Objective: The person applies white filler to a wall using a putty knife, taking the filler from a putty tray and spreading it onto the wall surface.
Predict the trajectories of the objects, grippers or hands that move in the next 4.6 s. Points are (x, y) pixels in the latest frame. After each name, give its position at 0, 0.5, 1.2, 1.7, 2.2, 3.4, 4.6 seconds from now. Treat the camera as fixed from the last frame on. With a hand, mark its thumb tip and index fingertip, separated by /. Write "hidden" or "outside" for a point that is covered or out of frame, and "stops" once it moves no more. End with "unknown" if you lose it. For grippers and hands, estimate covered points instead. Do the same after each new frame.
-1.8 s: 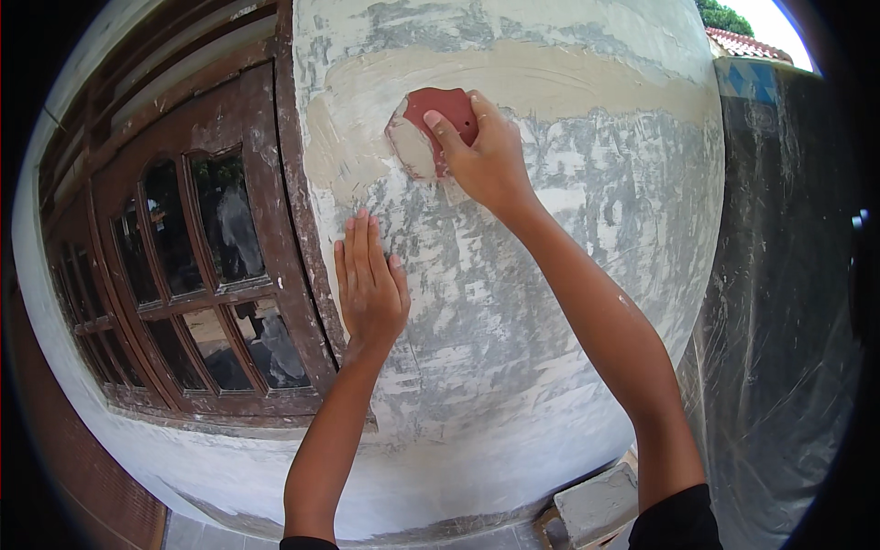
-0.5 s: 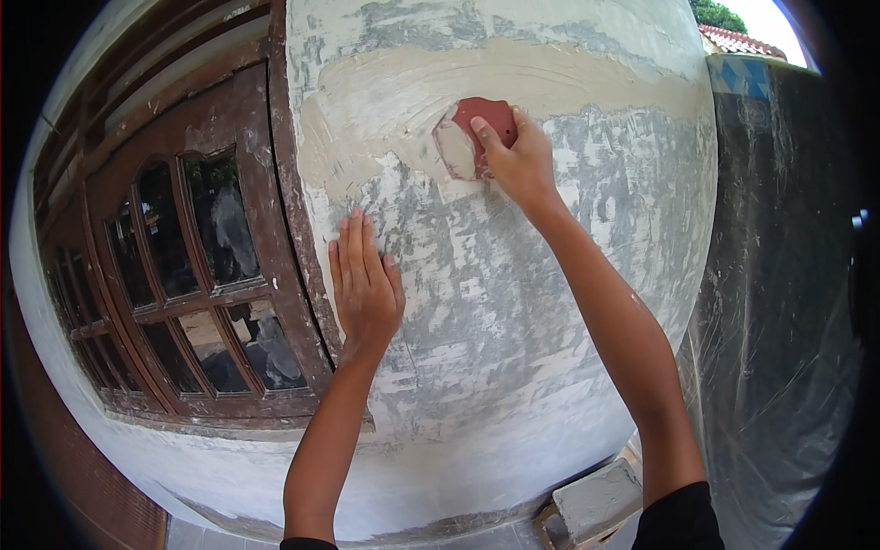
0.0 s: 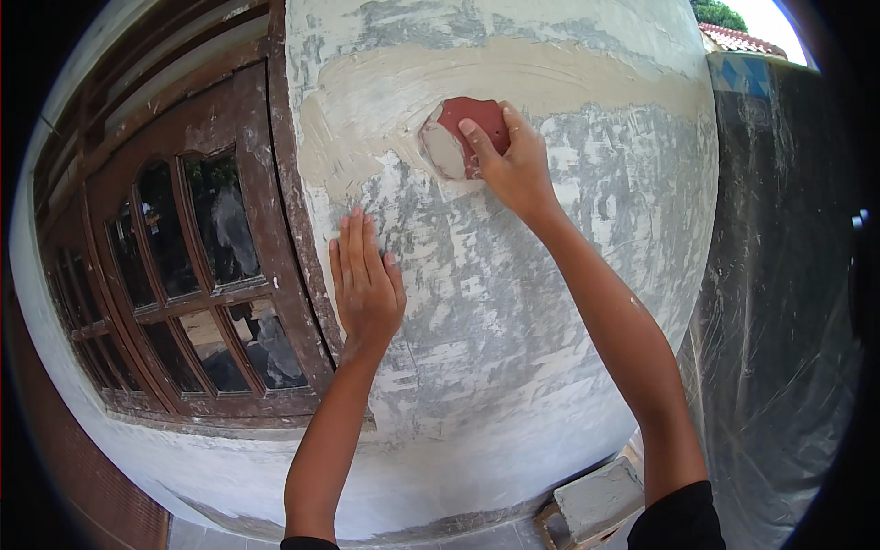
red plastic putty knife: (463, 137) (520, 114) (446, 140) (500, 113) (530, 93) (442, 117) (497, 106)
right hand: (486, 108)/(496, 110) (514, 99)/(517, 106) (468, 105)/(481, 107) (502, 103)/(510, 102) (519, 81)/(523, 90) (464, 90)/(478, 90) (498, 89)/(505, 93)

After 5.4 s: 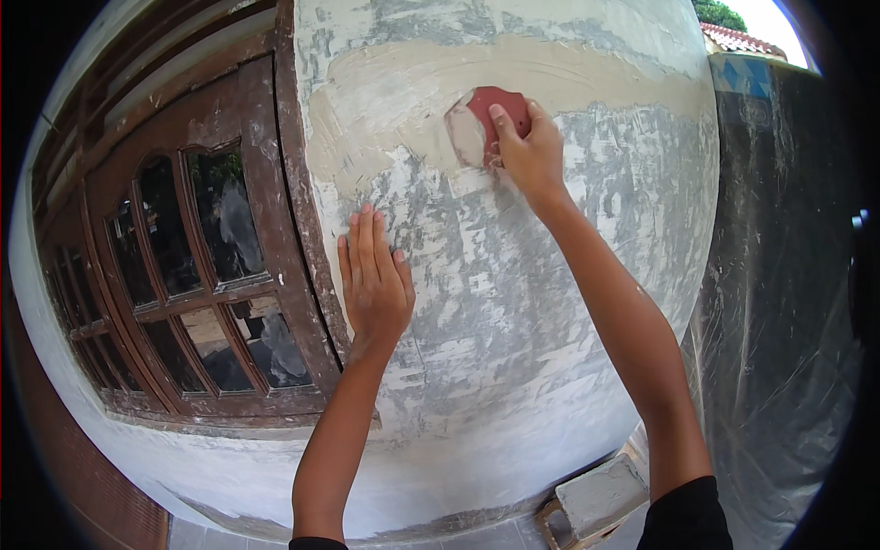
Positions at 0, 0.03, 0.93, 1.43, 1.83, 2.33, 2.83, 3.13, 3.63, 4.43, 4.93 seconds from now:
red plastic putty knife: (488, 126) (515, 112) (527, 102) (486, 131) (551, 119) (503, 129) (513, 111) (485, 120) (494, 123) (512, 143) (553, 138)
right hand: (517, 95)/(522, 98) (527, 91)/(530, 96) (538, 85)/(541, 91) (519, 101)/(528, 102) (540, 102)/(545, 106) (523, 111)/(534, 108) (526, 90)/(530, 95) (489, 99)/(504, 99) (498, 102)/(507, 101) (515, 125)/(524, 122) (550, 121)/(557, 120)

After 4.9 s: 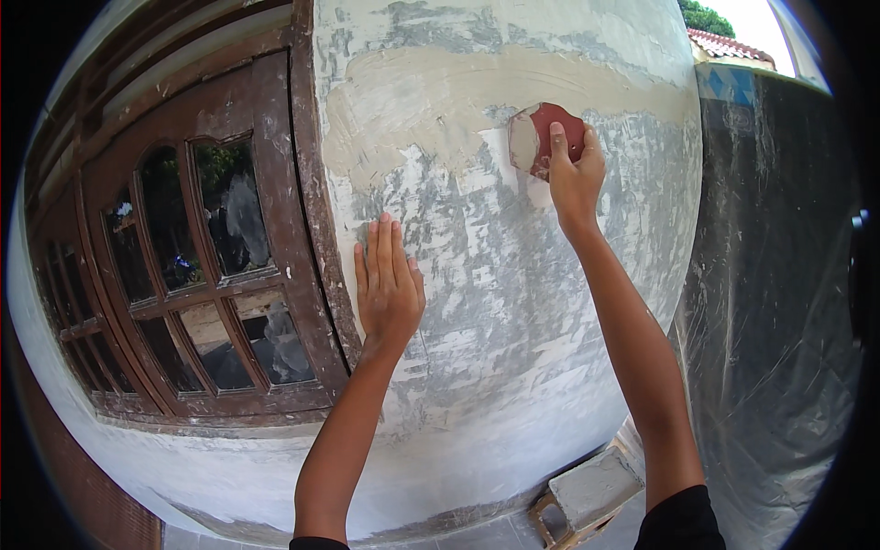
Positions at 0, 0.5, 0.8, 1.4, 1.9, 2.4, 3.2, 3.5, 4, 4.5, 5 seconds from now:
red plastic putty knife: (547, 140) (514, 80) (511, 97) (580, 110) (624, 222) (629, 456) (598, 511) (595, 513) (597, 511) (616, 478) (644, 355)
right hand: (546, 125)/(551, 124) (510, 67)/(514, 68) (513, 84)/(514, 87) (570, 91)/(565, 97) (642, 214)/(633, 213) (633, 449)/(633, 447) (605, 508)/(599, 507) (599, 511)/(593, 510) (598, 509)/(593, 508) (617, 469)/(613, 472) (655, 350)/(642, 346)

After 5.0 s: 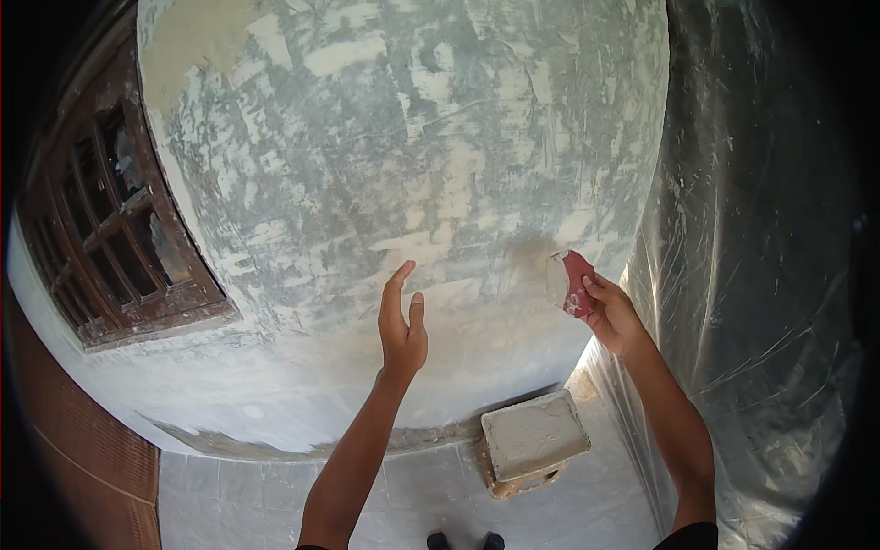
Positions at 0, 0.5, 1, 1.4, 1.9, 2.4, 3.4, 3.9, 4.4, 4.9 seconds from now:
red plastic putty knife: (571, 283) (434, 63) outside (285, 28) (302, 50) (326, 90) (342, 2) outside outside (316, 6)
left hand: (415, 297)/(410, 266) (231, 155)/(221, 125) (237, 137)/(220, 105) unknown
right hand: (586, 279)/(572, 271) (457, 51)/(446, 52) (291, 5)/outside (303, 54)/(277, 31) (321, 77)/(299, 48) (344, 111)/(326, 94) outside outside outside outside

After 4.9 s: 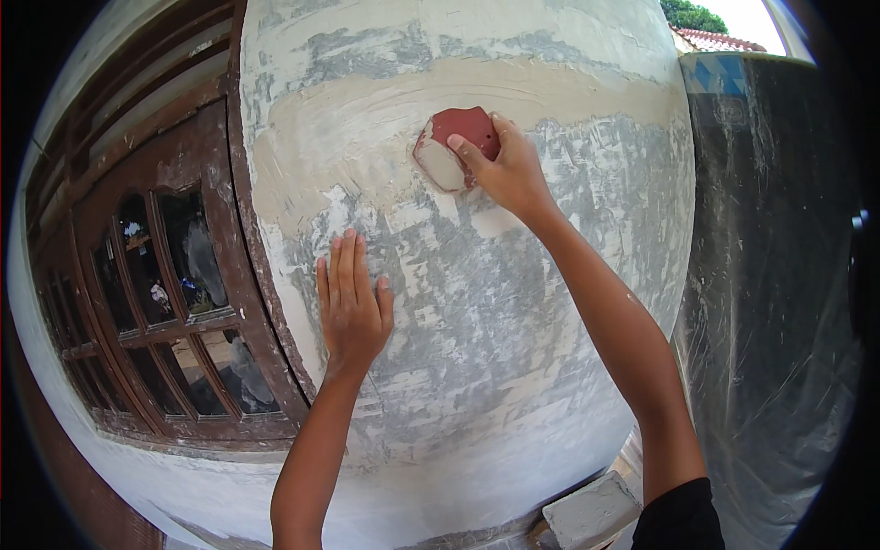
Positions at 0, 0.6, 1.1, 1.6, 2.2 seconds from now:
red plastic putty knife: (455, 148) (463, 113) (497, 117) (519, 118) (450, 148)
right hand: (468, 127)/(490, 125) (469, 102)/(483, 104) (489, 108)/(506, 115) (511, 109)/(517, 117) (448, 137)/(471, 137)

